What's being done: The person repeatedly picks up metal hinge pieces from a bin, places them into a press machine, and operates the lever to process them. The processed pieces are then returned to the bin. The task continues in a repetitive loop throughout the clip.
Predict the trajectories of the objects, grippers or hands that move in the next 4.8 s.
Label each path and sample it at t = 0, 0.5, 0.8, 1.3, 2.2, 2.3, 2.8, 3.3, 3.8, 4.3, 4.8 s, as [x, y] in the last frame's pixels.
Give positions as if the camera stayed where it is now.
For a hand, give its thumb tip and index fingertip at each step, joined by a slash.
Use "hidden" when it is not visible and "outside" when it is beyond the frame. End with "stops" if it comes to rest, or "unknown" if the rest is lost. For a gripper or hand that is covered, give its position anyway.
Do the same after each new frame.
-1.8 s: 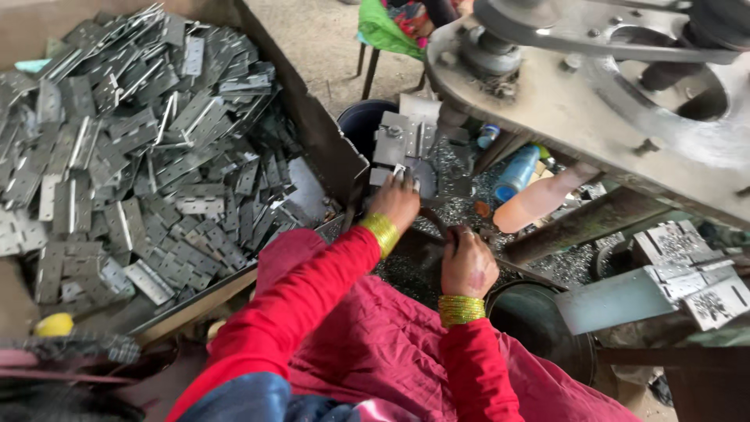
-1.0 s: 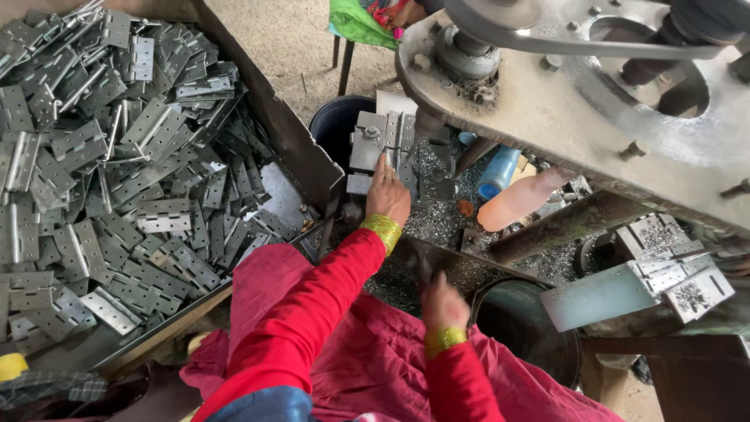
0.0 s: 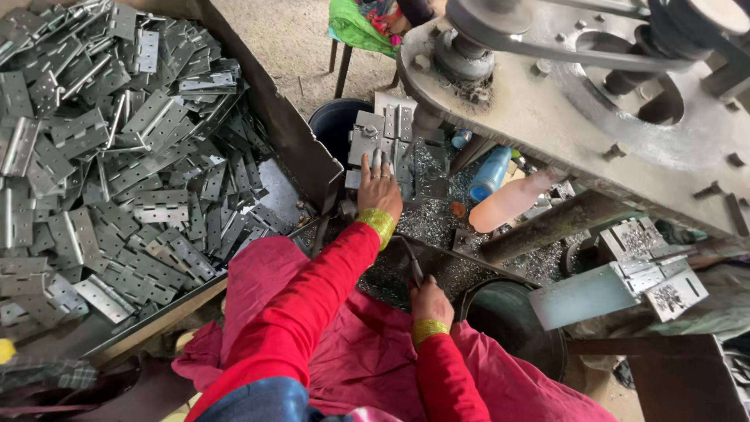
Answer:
bent metal press lever: [414, 265] [410, 268] [409, 269] [402, 268] [409, 243] [414, 235] [418, 239] [413, 239] [401, 236] [409, 219] [407, 270]
steel hinge: hidden hidden hidden hidden hidden [384, 185] [398, 164] [392, 179] [385, 171] stops
left hand: [396, 184]/[391, 166] [387, 185]/[386, 169] [390, 178]/[387, 164] [382, 162]/[383, 146] [394, 186]/[381, 164] [396, 217]/[385, 183] [410, 186]/[405, 186] [394, 200]/[391, 187] [384, 173]/[380, 160] [401, 197]/[381, 200] [397, 188]/[384, 169]
right hand: [413, 286]/[426, 282] [405, 287]/[417, 284] [406, 282]/[421, 281] [398, 293]/[408, 294] [410, 260]/[429, 247] [415, 245]/[434, 236] [422, 243]/[431, 235] [418, 252]/[431, 245] [397, 248]/[407, 232] [409, 236]/[422, 224] [398, 293]/[414, 284]

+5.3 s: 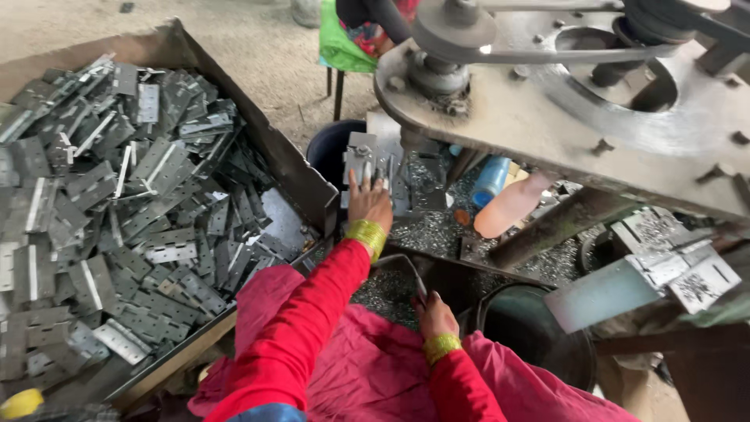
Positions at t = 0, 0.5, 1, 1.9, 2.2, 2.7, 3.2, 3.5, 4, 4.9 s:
bent metal press lever: [418, 281] [420, 277] [419, 282] [430, 239] [430, 239] [430, 239] [420, 225] [421, 255] [426, 279] [429, 263]
steel hinge: [388, 171] [387, 161] stops
steel hinge: hidden hidden hidden hidden hidden hidden [131, 312] [173, 309] [396, 198] [387, 171]
left hand: [389, 201]/[386, 191] [386, 189]/[384, 174] [390, 190]/[388, 170] [371, 251]/[356, 227] [368, 238]/[344, 215] [295, 244]/[275, 222] [183, 314]/[144, 294] [171, 308]/[174, 292] [409, 225]/[406, 206] [401, 200]/[391, 194]
right hand: [411, 298]/[426, 298] [423, 295]/[433, 294] [419, 299]/[435, 291] [336, 313]/[320, 279] [267, 297]/[251, 268] [303, 300]/[294, 268] [418, 251]/[435, 236] [412, 294]/[433, 262] [422, 303]/[433, 268] [430, 283]/[443, 280]

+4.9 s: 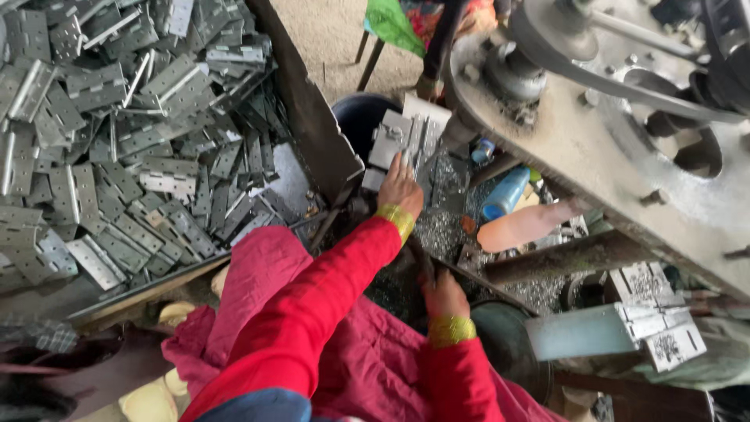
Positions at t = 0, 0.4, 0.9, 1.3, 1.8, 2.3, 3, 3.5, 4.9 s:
bent metal press lever: [423, 259] [422, 266] [424, 261] [417, 276] [418, 248] [429, 256] [409, 273] [409, 272] [417, 267]
steel hinge: [410, 157] [413, 141] [416, 143] [423, 112] hidden hidden hidden hidden hidden
steel hinge: hidden hidden hidden hidden hidden [408, 177] [414, 176] [418, 174] [405, 152]
left hand: [416, 191]/[406, 182] [404, 184]/[400, 177] [412, 169]/[410, 154] [418, 159]/[412, 146] [430, 187]/[434, 171] [408, 212]/[404, 193] [419, 196]/[406, 168] [409, 198]/[397, 193] [407, 182]/[408, 169]
right hand: [420, 279]/[433, 279] [418, 280]/[430, 282] [420, 281]/[435, 279] [412, 294]/[425, 291] [430, 253]/[463, 236] [435, 258]/[449, 250] [406, 288]/[417, 290] [404, 289]/[416, 289] [410, 290]/[421, 292]

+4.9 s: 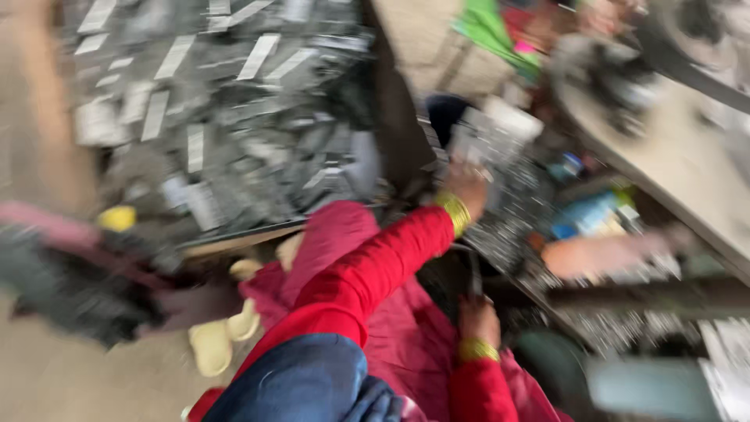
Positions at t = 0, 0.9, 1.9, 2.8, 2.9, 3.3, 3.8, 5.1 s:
steel hinge: [490, 150] [527, 148] [527, 148] [527, 148] [527, 148] hidden hidden hidden
steel hinge: hidden [204, 154] [485, 190] [482, 173] [482, 173] [487, 163] [490, 150] hidden
left hand: [482, 184]/[485, 171] [216, 165]/[179, 143] [479, 218]/[484, 209] [473, 203]/[456, 201] [472, 203]/[456, 202] [483, 194]/[469, 183] [478, 174]/[478, 158] [501, 193]/[500, 184]
right hand: [464, 294]/[474, 298] [484, 284]/[493, 283] [481, 288]/[495, 278] [455, 286]/[474, 284] [454, 290]/[465, 287] [457, 293]/[469, 295] [453, 293]/[464, 296] [474, 272]/[494, 267]

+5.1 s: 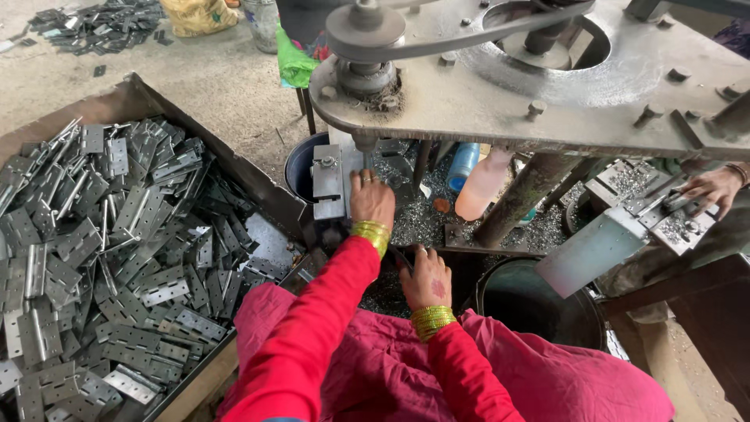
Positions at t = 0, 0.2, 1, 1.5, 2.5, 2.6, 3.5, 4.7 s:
bent metal press lever: [401, 258] [400, 261] [402, 259] [406, 266] [408, 279] [408, 280] [421, 255] [410, 271]
steel hinge: [368, 178] [362, 192] [357, 181] [356, 170] [352, 162] [350, 160] [356, 164] [356, 164]
steel hinge: hidden hidden hidden hidden hidden hidden [94, 356] [160, 284]
left hand: [382, 192]/[378, 186] [376, 214]/[364, 208] [369, 198]/[357, 190] [363, 194]/[356, 190] [360, 182]/[351, 168] [362, 186]/[355, 175] [154, 336]/[84, 337] [196, 302]/[188, 272]
right hand: [403, 267]/[416, 251] [398, 272]/[413, 260] [408, 278]/[423, 277] [412, 287]/[422, 289] [408, 290]/[421, 283] [405, 297]/[418, 289] [429, 285]/[450, 270] [417, 302]/[429, 282]

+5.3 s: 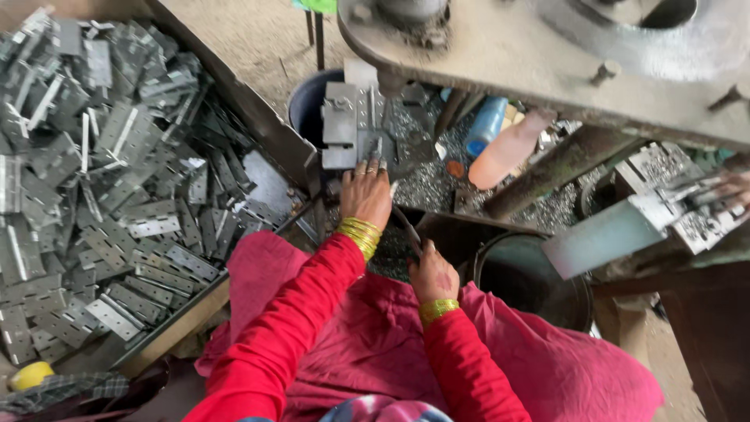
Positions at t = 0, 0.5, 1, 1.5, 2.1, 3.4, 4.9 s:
steel hinge: [375, 152] [370, 106] [371, 99] [369, 91] hidden hidden hidden
steel hinge: hidden [370, 137] [373, 138] [370, 145] [368, 93] [373, 119] hidden
left hand: [390, 186]/[379, 178] [379, 163]/[371, 168] [380, 167]/[367, 166] [380, 183]/[370, 164] [369, 133]/[373, 121] [381, 148]/[368, 141] [379, 191]/[369, 169]
right hand: [410, 260]/[426, 242] [407, 246]/[427, 242] [408, 238]/[426, 241] [411, 240]/[424, 237] [410, 252]/[422, 242] [411, 246]/[424, 247] [403, 240]/[415, 226]

